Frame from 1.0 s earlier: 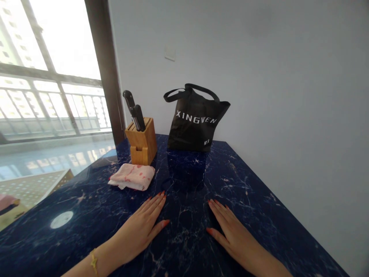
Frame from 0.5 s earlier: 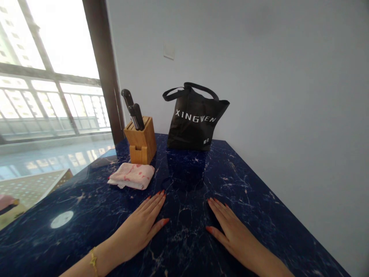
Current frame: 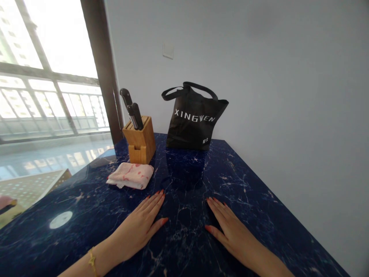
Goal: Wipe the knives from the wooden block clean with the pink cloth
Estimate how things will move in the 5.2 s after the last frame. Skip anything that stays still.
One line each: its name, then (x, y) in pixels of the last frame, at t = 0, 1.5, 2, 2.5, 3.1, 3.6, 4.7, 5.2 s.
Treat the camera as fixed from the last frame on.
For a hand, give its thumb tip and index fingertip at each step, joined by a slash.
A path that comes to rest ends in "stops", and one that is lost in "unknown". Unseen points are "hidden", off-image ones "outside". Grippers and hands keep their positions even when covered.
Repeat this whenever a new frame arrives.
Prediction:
wooden knife block: (140, 140) (140, 140) (140, 140) (140, 140) (137, 134) (144, 137) (223, 149) (220, 150)
black-handled cleaver: (129, 106) (129, 106) (129, 106) (129, 106) (128, 106) (137, 113) (227, 121) (225, 121)
left hand: (162, 222)/(168, 197) (162, 222)/(168, 197) (163, 222)/(168, 197) (163, 221)/(168, 197) (162, 221)/(172, 206) unknown

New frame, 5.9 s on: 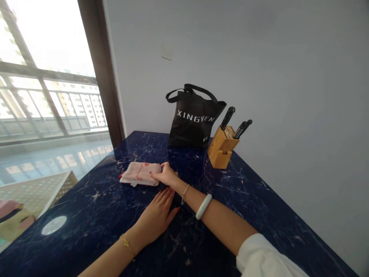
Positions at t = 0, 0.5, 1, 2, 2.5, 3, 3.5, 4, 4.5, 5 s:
wooden knife block: (223, 148) (223, 148) (222, 147) (209, 148) stops
pink patterned cloth: (142, 174) (174, 179) (176, 179) (207, 183) (224, 190) (224, 190) (224, 190) (224, 190) (224, 190) (218, 190)
black-handled cleaver: (226, 122) (226, 122) (223, 122) (213, 120) (213, 120) (218, 104) (170, 134) (169, 178) stops
left hand: (177, 210)/(177, 192) (172, 195)/(176, 184) (170, 193)/(173, 183) (179, 207)/(185, 194) (180, 208)/(185, 195) (178, 205)/(183, 194) (161, 179)/(173, 181) (164, 190)/(169, 190) stops
right hand: (153, 176)/(162, 166) (212, 164)/(220, 162) (213, 157)/(226, 152) (216, 182)/(216, 175) (228, 114)/(233, 114) (217, 87)/(227, 89) (160, 131)/(164, 119) (171, 211)/(159, 206) (221, 199)/(217, 188) (223, 194)/(217, 191)

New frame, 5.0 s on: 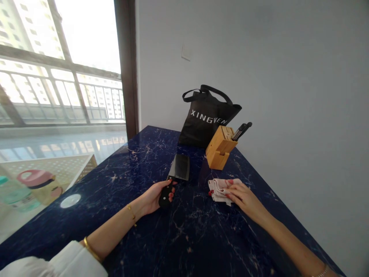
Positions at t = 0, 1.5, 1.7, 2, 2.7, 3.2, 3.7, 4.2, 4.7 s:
pink patterned cloth: (225, 190) (243, 180) (276, 169) (300, 176) (223, 181) (213, 180) (208, 181) (212, 184) (216, 187)
left hand: (172, 182)/(176, 183) (172, 182)/(176, 184) (172, 182)/(176, 184) (172, 182)/(175, 183) (172, 182)/(176, 185) (178, 186)/(173, 190) (177, 193)/(175, 191) stops
right hand: (229, 195)/(222, 192) (270, 170)/(266, 171) (310, 158)/(302, 159) (313, 160)/(307, 164) (214, 164)/(212, 165) (181, 173)/(180, 174) (175, 175)/(174, 175) (175, 176)/(177, 176) (176, 178)/(178, 178)

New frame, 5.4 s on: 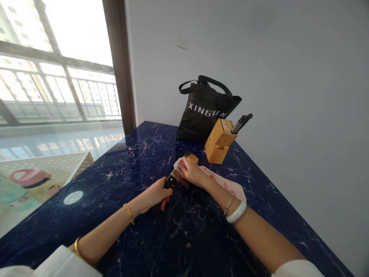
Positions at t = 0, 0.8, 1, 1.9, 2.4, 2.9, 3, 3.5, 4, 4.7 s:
pink patterned cloth: (219, 183) (212, 178) (214, 173) (220, 187) (214, 178) (211, 177) (208, 180) (213, 171) (214, 184) (221, 188)
right hand: (180, 166)/(179, 165) (174, 164)/(171, 164) (180, 154)/(177, 155) (175, 175)/(176, 175) (177, 160)/(176, 160) (173, 165)/(170, 166) (171, 171)/(168, 170) (185, 150)/(186, 148) (175, 172)/(175, 171) (177, 174)/(178, 173)

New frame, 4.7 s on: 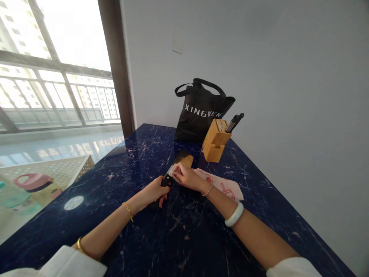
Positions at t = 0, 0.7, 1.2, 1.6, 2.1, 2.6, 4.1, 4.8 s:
pink patterned cloth: (217, 184) (215, 183) (213, 174) (208, 174) (213, 171) (214, 184) (211, 168) (211, 183)
right hand: (174, 173)/(175, 171) (174, 174)/(174, 173) (178, 157)/(177, 155) (172, 163)/(169, 164) (183, 152)/(183, 151) (174, 176)/(175, 174) (181, 150)/(182, 150) (173, 173)/(171, 173)

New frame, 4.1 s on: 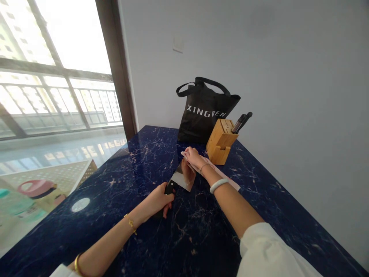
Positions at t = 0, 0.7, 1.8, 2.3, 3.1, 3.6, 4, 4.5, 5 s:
pink patterned cloth: (217, 172) (219, 190) (214, 186) (217, 171) (225, 193) (231, 194) (230, 183) (231, 183) (224, 186)
right hand: (185, 153)/(185, 153) (177, 179)/(175, 179) (173, 175)/(169, 175) (186, 152)/(185, 151) (179, 183)/(179, 181) (183, 186)/(183, 184) (192, 167)/(191, 164) (191, 169)/(191, 166) (182, 171)/(180, 170)

